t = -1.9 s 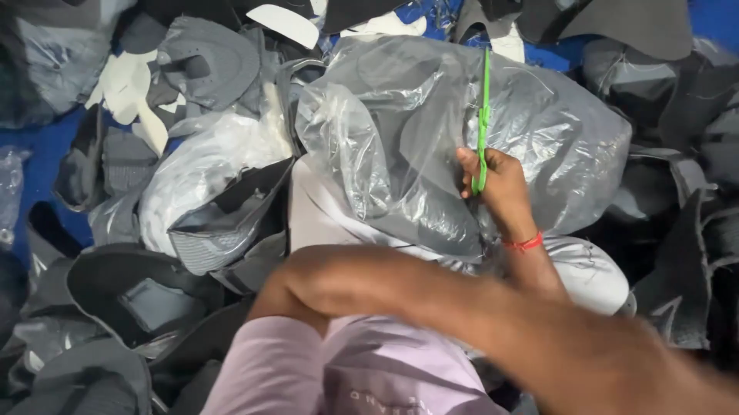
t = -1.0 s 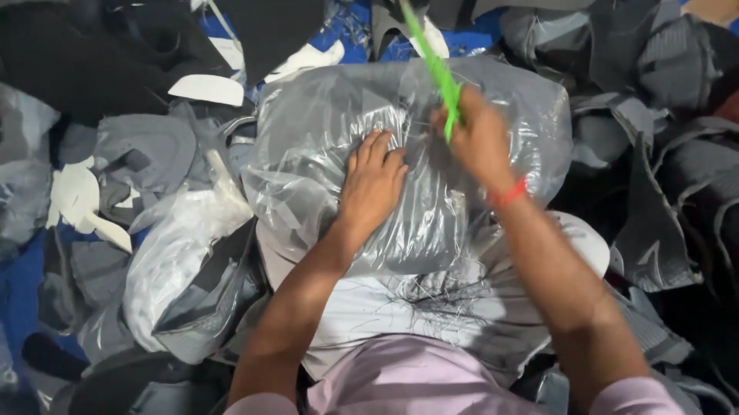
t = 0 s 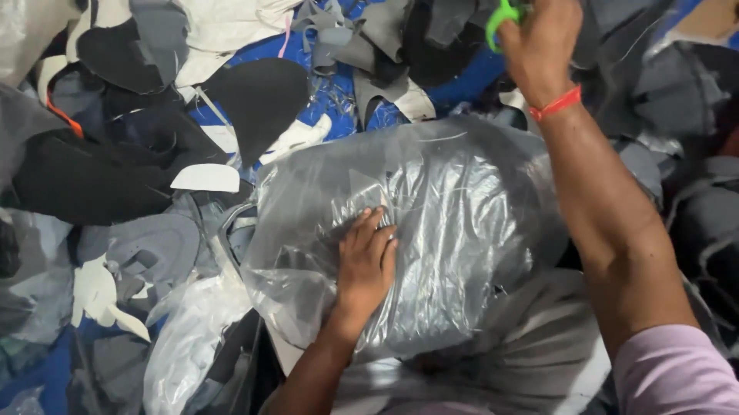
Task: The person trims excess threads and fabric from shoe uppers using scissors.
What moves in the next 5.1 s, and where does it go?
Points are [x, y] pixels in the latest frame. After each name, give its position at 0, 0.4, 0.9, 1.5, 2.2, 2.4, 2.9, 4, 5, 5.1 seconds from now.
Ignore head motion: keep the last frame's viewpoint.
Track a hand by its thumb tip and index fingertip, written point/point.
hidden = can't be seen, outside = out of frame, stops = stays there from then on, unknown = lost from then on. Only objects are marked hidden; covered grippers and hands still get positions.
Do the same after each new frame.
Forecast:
green scissors: [503, 16] [540, 124] [537, 162] [555, 164] [357, 252] [347, 252] [375, 225] [461, 229] [439, 187] [405, 211]
grey knit shoe upper: [589, 29] [366, 136] [418, 213] [422, 260] [259, 196] [270, 202] [157, 191] [352, 257] [200, 296] [179, 301]
grey knit shoe upper: hidden [223, 236] outside stops
left hand: [394, 243]/[392, 229] [392, 256]/[392, 245] [336, 335]/[340, 314] [388, 297]/[340, 217] [195, 210]/[135, 216] [211, 216]/[150, 217] [24, 216]/outside [310, 296]/[290, 249] [156, 356]/[149, 312] [138, 358]/[127, 320]
right hand: [513, 27]/[522, 9] [423, 157]/[461, 134] [472, 202]/[478, 180] [497, 247]/[485, 218] [367, 305]/[404, 274] [359, 303]/[396, 274] [383, 271]/[418, 254] [399, 293]/[390, 233] [410, 242]/[429, 240] [389, 261]/[419, 249]

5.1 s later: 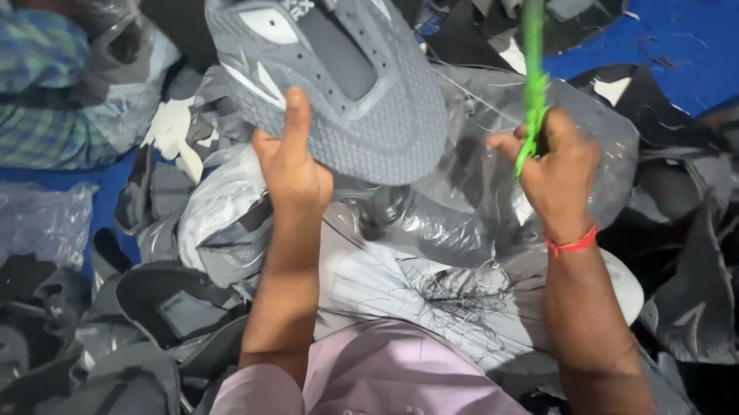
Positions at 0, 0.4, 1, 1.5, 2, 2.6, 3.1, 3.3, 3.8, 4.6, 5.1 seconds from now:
green scissors: [535, 90] [461, 134] [443, 147] [478, 121] [654, 88] [684, 81] [648, 121] [678, 102] [649, 118] [652, 115] [645, 116]
grey knit shoe upper: [329, 78] [320, 86] [327, 89] [345, 88] [477, 127] [455, 151] [470, 121] [446, 126] [401, 113] [379, 116] [379, 97]
left hand: [295, 98]/[293, 69] [298, 85]/[300, 74] [310, 92]/[317, 85] [314, 107]/[318, 86] [426, 159]/[415, 124] [436, 177]/[434, 156] [443, 206]/[449, 183] [432, 210]/[436, 187] [398, 192]/[389, 158] [360, 172]/[358, 143] [362, 135]/[367, 118]
right hand: [498, 134]/[525, 137] [448, 179]/[500, 153] [435, 189]/[485, 172] [450, 176]/[488, 168] [562, 155]/[533, 120] [580, 133]/[563, 147] [528, 180]/[544, 146] [539, 144]/[565, 140] [529, 150]/[566, 133] [535, 156]/[571, 141] [514, 167]/[546, 160]

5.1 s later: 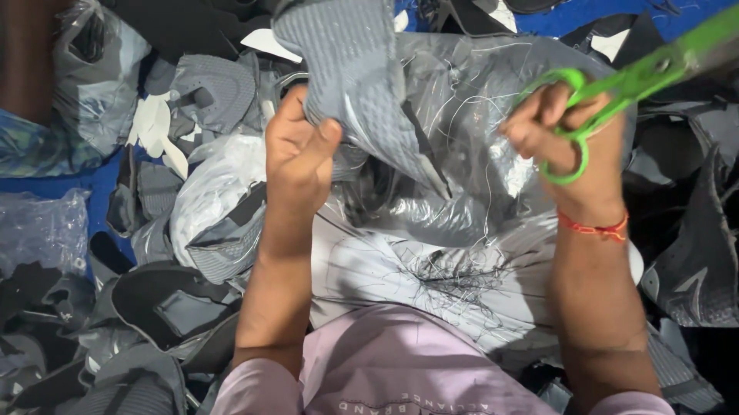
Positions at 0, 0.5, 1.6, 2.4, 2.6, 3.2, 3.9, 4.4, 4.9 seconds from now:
green scissors: [647, 74] [425, 194] [578, 73] [534, 79] [605, 61] [457, 101] [440, 111] [480, 82] [536, 59]
grey knit shoe upper: [352, 78] [286, 77] [287, 92] [423, 116] [463, 75] [337, 71] [328, 73] [343, 80] [413, 117]
left hand: [338, 122]/[343, 102] [205, 57]/[228, 25] [229, 61]/[253, 57] [308, 49]/[359, 38] [325, 78]/[381, 63] [331, 102]/[327, 88] [318, 105]/[313, 92] [326, 115]/[318, 88] [346, 145]/[399, 148]
right hand: [506, 141]/[540, 132] [464, 253]/[441, 234] [478, 124]/[493, 127] [458, 161]/[455, 107] [489, 124]/[494, 81] [453, 134]/[502, 124] [445, 138]/[490, 127] [455, 139]/[494, 133] [463, 136]/[486, 125]

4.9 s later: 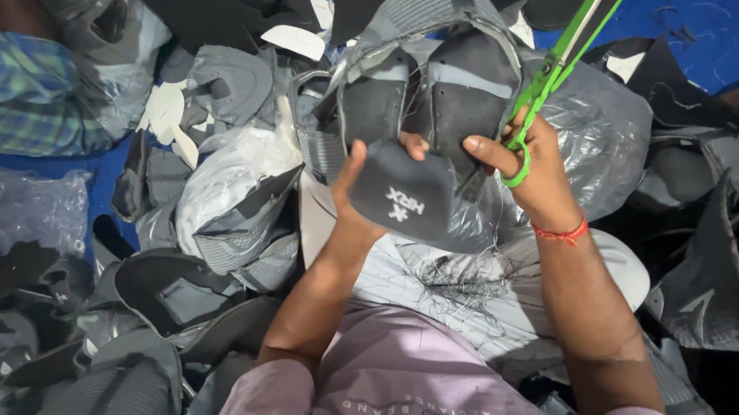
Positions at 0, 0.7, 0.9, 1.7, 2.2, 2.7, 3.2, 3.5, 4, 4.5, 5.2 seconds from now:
green scissors: [547, 74] [545, 81] [610, 79] [587, 64] [532, 81] [508, 72] [507, 98] [466, 137] [493, 117] [653, 35] [515, 113]
grey knit shoe upper: [425, 121] [374, 95] [431, 122] [424, 120] hidden hidden hidden hidden hidden hidden hidden
grey knit shoe upper: [321, 133] [321, 133] [321, 133] [321, 133] [321, 133] [321, 133] [336, 123] [358, 131] [380, 138] [276, 108] [362, 118]
left hand: [357, 144]/[409, 150] [305, 130]/[341, 97] [346, 138]/[398, 149] [376, 134]/[373, 108] [596, 304]/[615, 219] [386, 164]/[353, 114] [394, 184]/[378, 170] [392, 208]/[392, 208] [385, 201]/[374, 190] [346, 168]/[325, 158] [402, 193]/[382, 177]
right hand: [471, 143]/[494, 134] [464, 153]/[480, 129] [484, 132]/[521, 115] [513, 97]/[522, 104] [488, 114]/[490, 124] [469, 122]/[483, 120] [476, 141]/[482, 119] [470, 143]/[478, 132] [472, 161]/[482, 148] [604, 89]/[632, 84] [453, 163]/[472, 150]

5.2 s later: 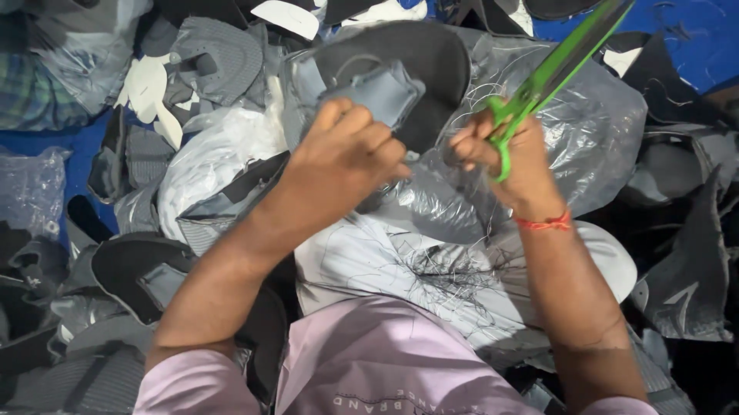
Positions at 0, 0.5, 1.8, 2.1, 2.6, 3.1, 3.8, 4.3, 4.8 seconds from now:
green scissors: [525, 99] [587, 66] [446, 118] [517, 99] [447, 121] [606, 55] [661, 78] [487, 105] [451, 120]
grey knit shoe upper: [375, 92] [293, 46] [267, 48] [391, 124] [385, 163] [491, 92] [497, 103] [355, 66] [311, 42]
left hand: [406, 179]/[386, 162] [358, 131]/[331, 116] [336, 123]/[321, 127] [393, 191]/[378, 168] [396, 158]/[386, 145] [383, 152]/[395, 94] [342, 164]/[399, 117] [362, 128]/[349, 95] [346, 109]/[333, 86]
right hand: [458, 150]/[478, 137] [534, 104]/[560, 102] [436, 162]/[473, 156] [464, 150]/[489, 132] [430, 183]/[442, 170] [534, 112]/[551, 107] [564, 139]/[585, 130] [469, 150]/[495, 136] [441, 179]/[484, 150]

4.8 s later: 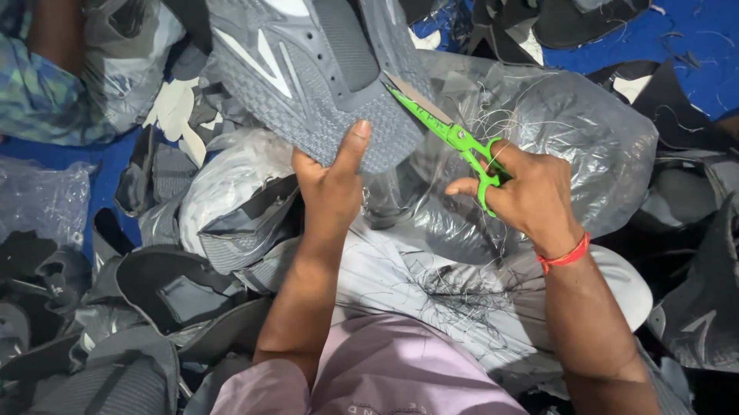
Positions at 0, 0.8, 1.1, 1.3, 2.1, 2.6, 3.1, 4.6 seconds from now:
green scissors: [458, 137] [571, 92] [658, 108] [645, 107] [664, 113] [660, 113] [473, 189] [615, 141]
grey knit shoe upper: [323, 69] [452, 115] [495, 143] [491, 157] [514, 148] [508, 145] [403, 100] [490, 142]
left hand: [357, 128]/[345, 107] [419, 174]/[409, 142] [450, 211]/[454, 183] [450, 209]/[450, 173] [426, 163]/[431, 161] [385, 134]/[404, 144] [350, 118]/[371, 126] [467, 220]/[448, 172]
right hand: [449, 194]/[492, 165] [509, 166]/[515, 145] [555, 172]/[550, 121] [554, 182]/[547, 137] [580, 161]/[572, 122] [573, 160]/[572, 120] [511, 231]/[480, 221] [538, 185]/[550, 162]

